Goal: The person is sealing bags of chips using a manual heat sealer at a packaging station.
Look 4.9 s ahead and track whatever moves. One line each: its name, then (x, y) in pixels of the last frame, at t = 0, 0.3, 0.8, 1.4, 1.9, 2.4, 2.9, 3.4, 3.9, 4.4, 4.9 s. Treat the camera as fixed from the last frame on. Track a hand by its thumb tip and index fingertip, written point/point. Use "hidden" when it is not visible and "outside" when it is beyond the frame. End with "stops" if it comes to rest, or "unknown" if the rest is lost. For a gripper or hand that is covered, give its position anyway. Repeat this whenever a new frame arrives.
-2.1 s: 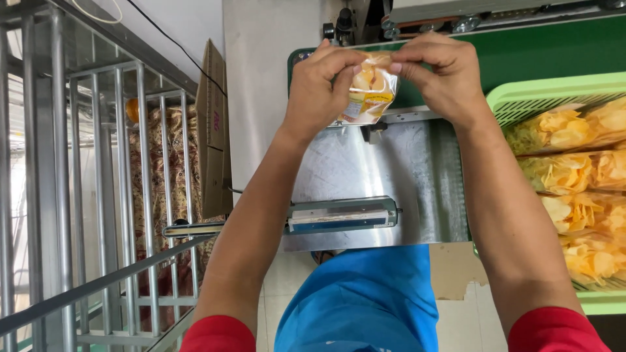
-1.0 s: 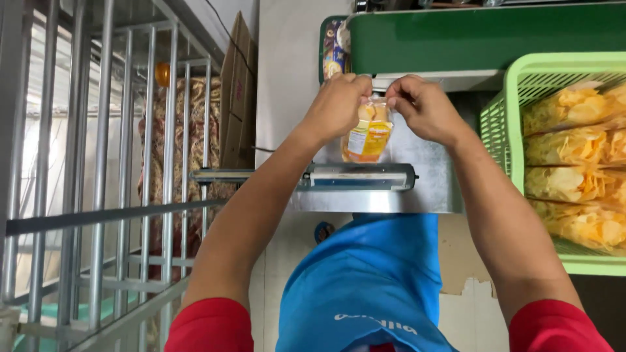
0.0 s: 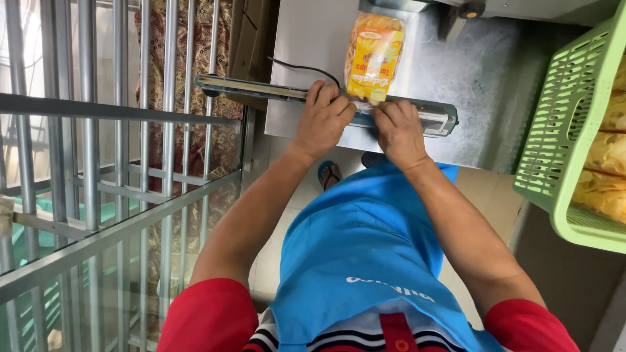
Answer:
blue-grey heat sealer lever arm: (256, 89) (256, 89) (256, 89) (256, 89) (256, 89) (251, 89) (394, 105) (395, 104) (393, 106) (392, 109) (388, 111)
left hand: (354, 107)/(351, 108) (354, 113)/(354, 113) (357, 127)/(363, 109) (358, 144)/(370, 111) (363, 147)/(370, 111) (346, 141)/(364, 117) (352, 140)/(371, 110) (356, 144)/(373, 114) stops
right hand: (377, 115)/(373, 113) (377, 116)/(372, 113) (377, 115)/(373, 114) (381, 49)/(390, 17) (377, 41)/(384, 13) (275, 101)/(259, 76) (479, 73)/(466, 81) (433, 87)/(451, 101) (436, 87)/(450, 104) (441, 86)/(450, 107) (444, 85)/(450, 108)

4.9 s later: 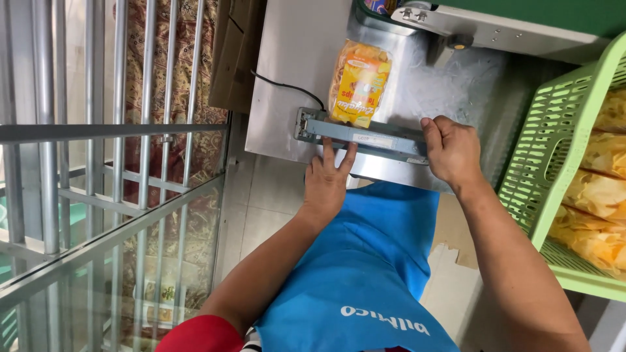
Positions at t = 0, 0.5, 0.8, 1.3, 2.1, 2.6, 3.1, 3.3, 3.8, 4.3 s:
blue-grey heat sealer lever arm: (372, 138) (373, 138) (374, 138) (376, 134) (219, 116) (233, 116) stops
left hand: (338, 171)/(354, 143) (337, 172)/(354, 144) (338, 172)/(355, 144) (339, 170)/(355, 143) (344, 166)/(347, 145) (329, 171)/(339, 147) (366, 88)/(330, 46) (372, 93)/(335, 52) (371, 94)/(342, 58) (364, 89)/(329, 55)
right hand: (427, 119)/(433, 141) (428, 120)/(432, 142) (430, 119)/(431, 141) (442, 116)/(432, 135) (234, 138)/(222, 106) (357, 151)/(358, 140) (370, 147)/(360, 134) (367, 147)/(361, 138) (374, 144)/(361, 137) (377, 139)/(364, 131)

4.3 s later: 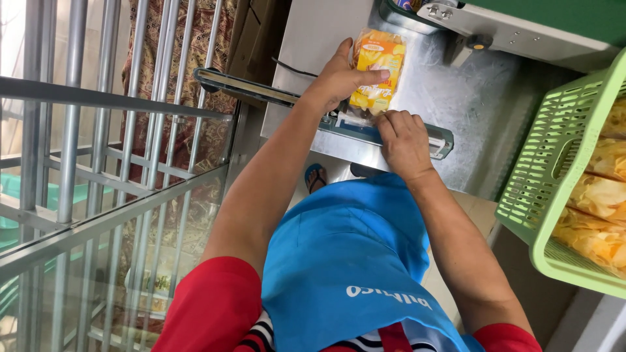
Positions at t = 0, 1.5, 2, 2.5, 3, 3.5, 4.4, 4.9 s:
right hand: (392, 127)/(380, 117) (441, 174)/(441, 170) (455, 187)/(452, 179) outside outside outside outside outside

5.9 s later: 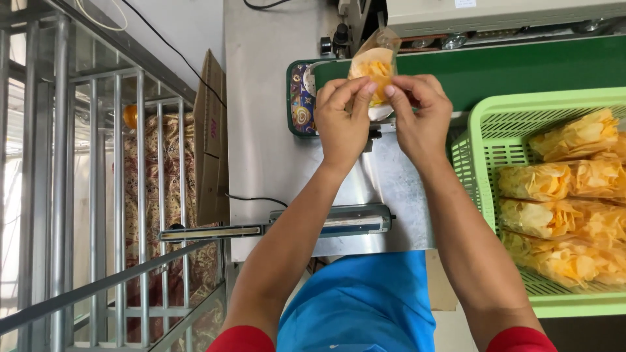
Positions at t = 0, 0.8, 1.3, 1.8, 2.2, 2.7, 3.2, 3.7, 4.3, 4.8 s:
yellow-labelled bag of chips: (374, 78) (371, 87) (378, 102) (379, 106) (380, 106) (381, 108) (376, 110) (369, 103) (368, 117) (330, 179)
left hand: (373, 84)/(367, 76) (371, 102)/(371, 100) (381, 98)/(378, 86) (374, 83)/(364, 75) (380, 99)/(369, 89) (373, 88)/(377, 85) (380, 80)/(376, 82) (368, 79)/(370, 75) (363, 109)/(365, 109) (323, 177)/(317, 178)
right hand: (390, 85)/(394, 76) (387, 106)/(390, 103) (386, 95)/(387, 87) (391, 89)/(392, 84) (394, 85)/(411, 55) (394, 91)/(395, 78) (391, 79)/(392, 74) (390, 81)/(389, 72) (391, 109)/(389, 103) (346, 173)/(343, 175)

